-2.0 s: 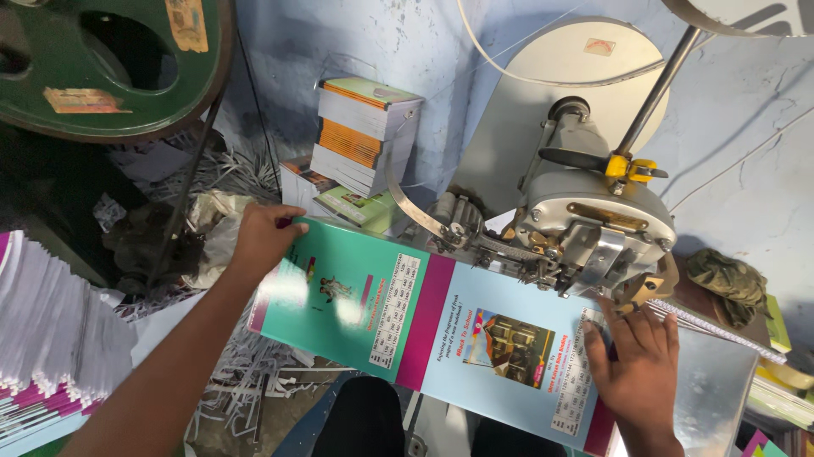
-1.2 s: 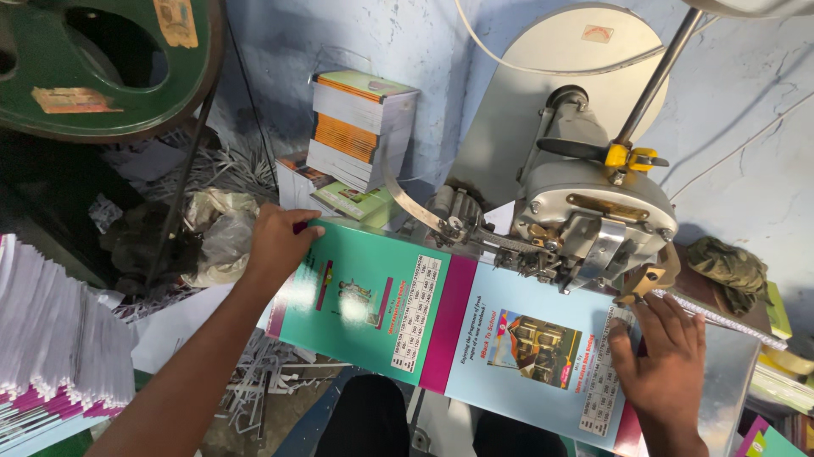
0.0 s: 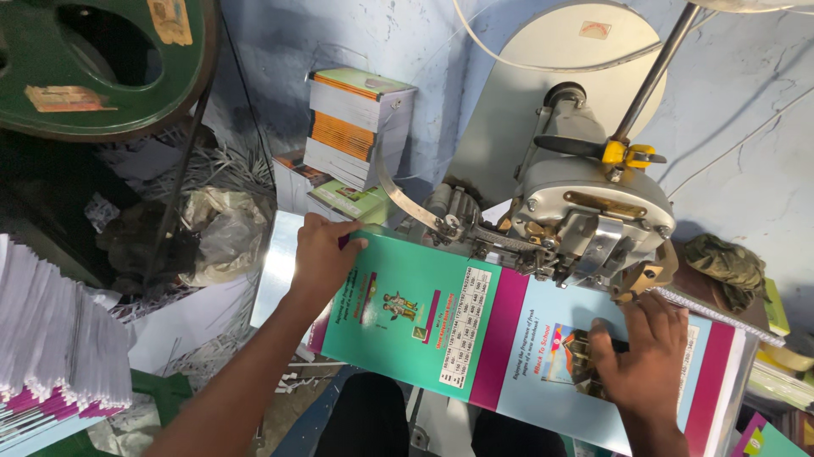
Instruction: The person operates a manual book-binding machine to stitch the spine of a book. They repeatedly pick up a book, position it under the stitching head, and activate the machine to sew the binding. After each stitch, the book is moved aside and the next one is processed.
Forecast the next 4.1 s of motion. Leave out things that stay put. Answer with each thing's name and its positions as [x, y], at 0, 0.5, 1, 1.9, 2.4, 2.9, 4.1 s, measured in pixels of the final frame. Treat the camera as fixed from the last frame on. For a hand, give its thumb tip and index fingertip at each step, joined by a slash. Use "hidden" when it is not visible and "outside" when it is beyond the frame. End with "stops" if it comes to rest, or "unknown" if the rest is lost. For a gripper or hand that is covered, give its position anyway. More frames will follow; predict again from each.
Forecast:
teal and blue book with magenta stripes: [500, 338] [503, 339] [534, 345] [579, 358] [584, 359] [618, 369] [651, 380]
left hand: [363, 244]/[360, 222] [363, 248]/[347, 216] [380, 266]/[377, 240] [406, 282]/[416, 264] [412, 283]/[420, 264] [440, 293]/[452, 277] [473, 299]/[485, 286]
right hand: [596, 329]/[623, 303] [597, 328]/[623, 304] [587, 319]/[613, 287] [591, 325]/[618, 290] [594, 324]/[625, 291] [568, 327]/[592, 286] [597, 328]/[632, 302]

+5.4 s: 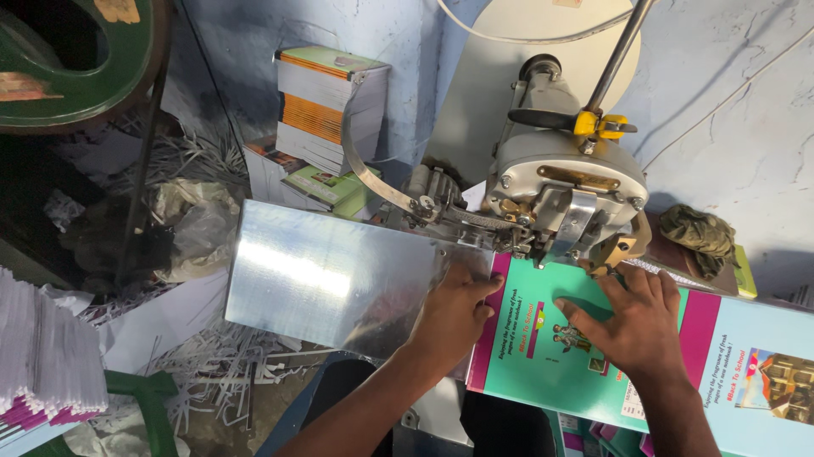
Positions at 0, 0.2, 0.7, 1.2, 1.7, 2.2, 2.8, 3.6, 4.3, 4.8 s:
teal and blue book with magenta stripes: [693, 355] [695, 358] [695, 368] [708, 368] [740, 384] outside outside outside outside outside
left hand: [487, 311]/[500, 280] [487, 310]/[501, 280] [488, 316]/[504, 284] [489, 307]/[512, 274] [507, 314]/[508, 286] [569, 349]/[561, 338] [579, 365]/[572, 349] [578, 366]/[566, 351] [578, 369]/[582, 344] [478, 325]/[476, 286]
right hand: [562, 310]/[587, 267] [563, 312]/[592, 271] [655, 351]/[648, 286] [681, 352]/[669, 290] [731, 358]/[732, 325] outside outside outside [740, 396]/[758, 363] [582, 335]/[610, 296]

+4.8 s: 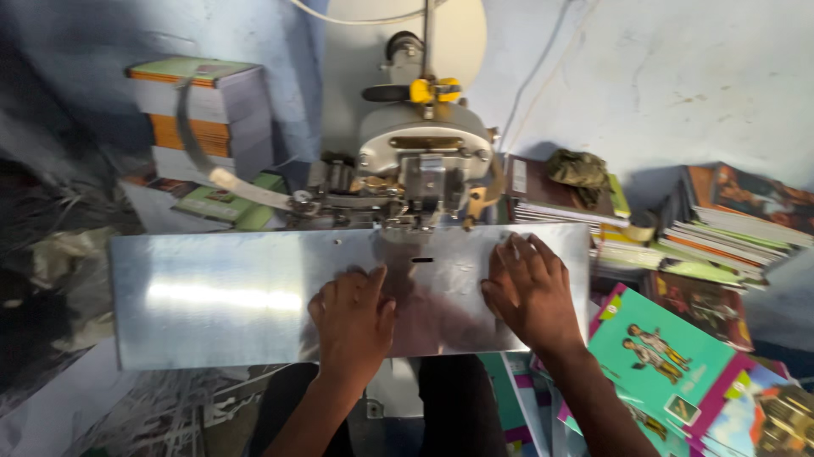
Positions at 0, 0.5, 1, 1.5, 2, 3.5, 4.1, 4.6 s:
left hand: [391, 306]/[380, 269] [307, 305]/[285, 273] [269, 315]/[257, 290] [237, 342]/[225, 316] [138, 372]/[121, 345] outside outside outside
right hand: [488, 289]/[502, 246] [376, 290]/[375, 260] [295, 289]/[278, 261] [250, 280]/[233, 245] [247, 283]/[232, 250] [243, 288]/[233, 256] [244, 285]/[235, 254] [151, 323]/[155, 301]

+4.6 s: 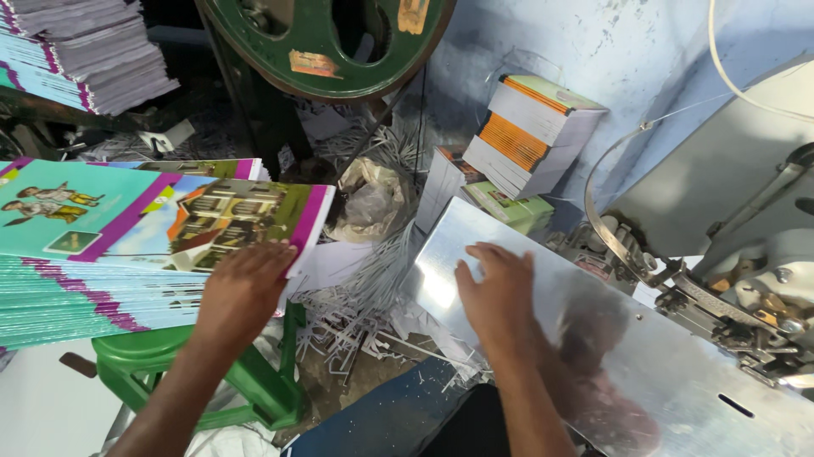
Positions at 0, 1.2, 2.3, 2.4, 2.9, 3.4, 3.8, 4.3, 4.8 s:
teal and blue book with magenta stripes: [127, 216] [221, 223] [222, 223] [236, 223] [329, 246] [358, 263] [361, 266] [390, 258] [403, 267]
left hand: [289, 273]/[293, 250] [337, 204]/[316, 169] [331, 191]/[310, 181] [347, 199]/[324, 187] [341, 192]/[333, 188] [294, 196]/[259, 173] [256, 184]/[232, 163] [179, 186]/[196, 183] [229, 188]/[232, 171]
right hand: [460, 266]/[468, 252] [398, 271]/[390, 261] [393, 278]/[386, 281] [409, 286]/[400, 290] [505, 339]/[492, 337] [534, 361]/[522, 356] [535, 367]/[523, 358] [553, 377]/[544, 369] [626, 391]/[599, 380]

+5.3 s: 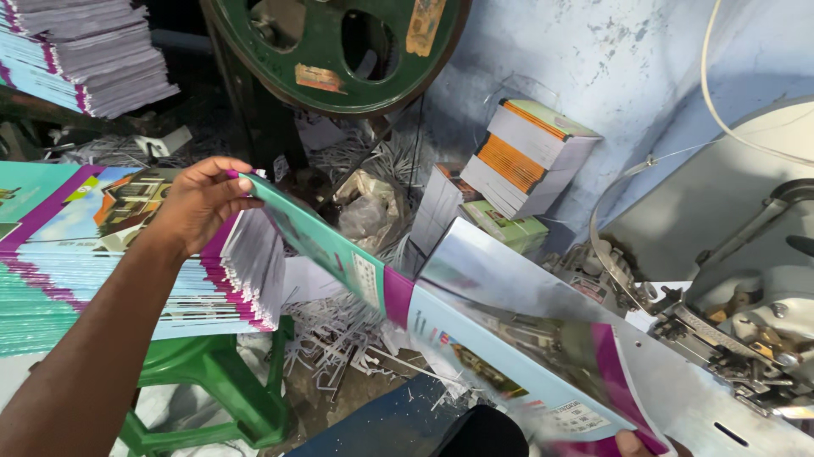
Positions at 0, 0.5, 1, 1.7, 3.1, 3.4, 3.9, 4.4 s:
teal and blue book with magenta stripes: [398, 296] [376, 274] [380, 246] [404, 233] [488, 320] [504, 327] [525, 333] [530, 335]
left hand: [243, 181]/[247, 169] [225, 157]/[223, 145] [236, 126]/[235, 114] [287, 114]/[287, 105] [404, 197]/[408, 192] [413, 201]/[417, 195] [431, 203]/[433, 198] [435, 204]/[438, 200]
right hand: [633, 433]/[602, 398] [619, 433]/[599, 397] [581, 393]/[574, 352] [588, 348]/[577, 319] [682, 432]/outside [711, 439]/[774, 442] [735, 450]/[796, 411] [739, 450]/[790, 411]

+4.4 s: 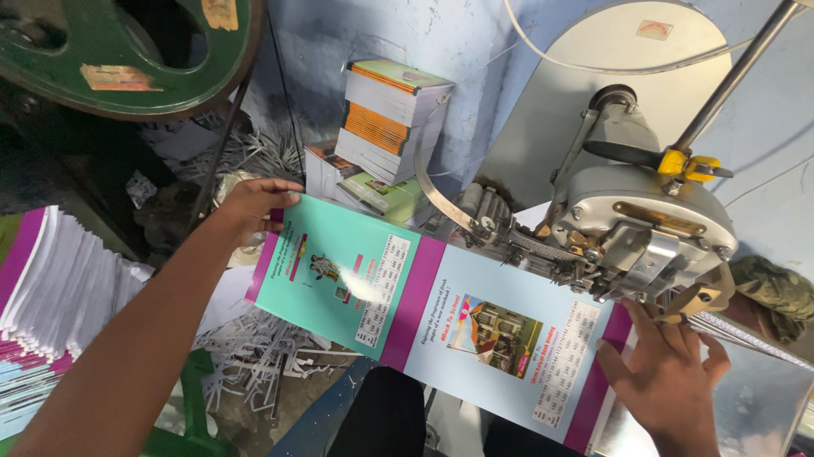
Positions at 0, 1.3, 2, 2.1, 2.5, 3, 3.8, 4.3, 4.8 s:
teal and blue book with magenta stripes: [413, 303] [450, 315] [476, 324] [477, 325] [492, 329] [519, 342] [540, 347] [585, 368] [615, 377]
left hand: [295, 197]/[299, 191] [328, 212]/[326, 195] [350, 220]/[349, 202] [349, 221]/[350, 203] [362, 222]/[361, 204] [386, 234]/[384, 217] [387, 249]/[384, 233] [419, 269]/[424, 250] [440, 279]/[450, 261]
right hand: [602, 350]/[632, 303] [644, 367]/[682, 322] [669, 373]/[706, 325] [671, 368]/[707, 325] [627, 339]/[659, 308] [615, 341]/[636, 304] [629, 337]/[659, 313] [594, 332]/[625, 298] [622, 343]/[660, 316]

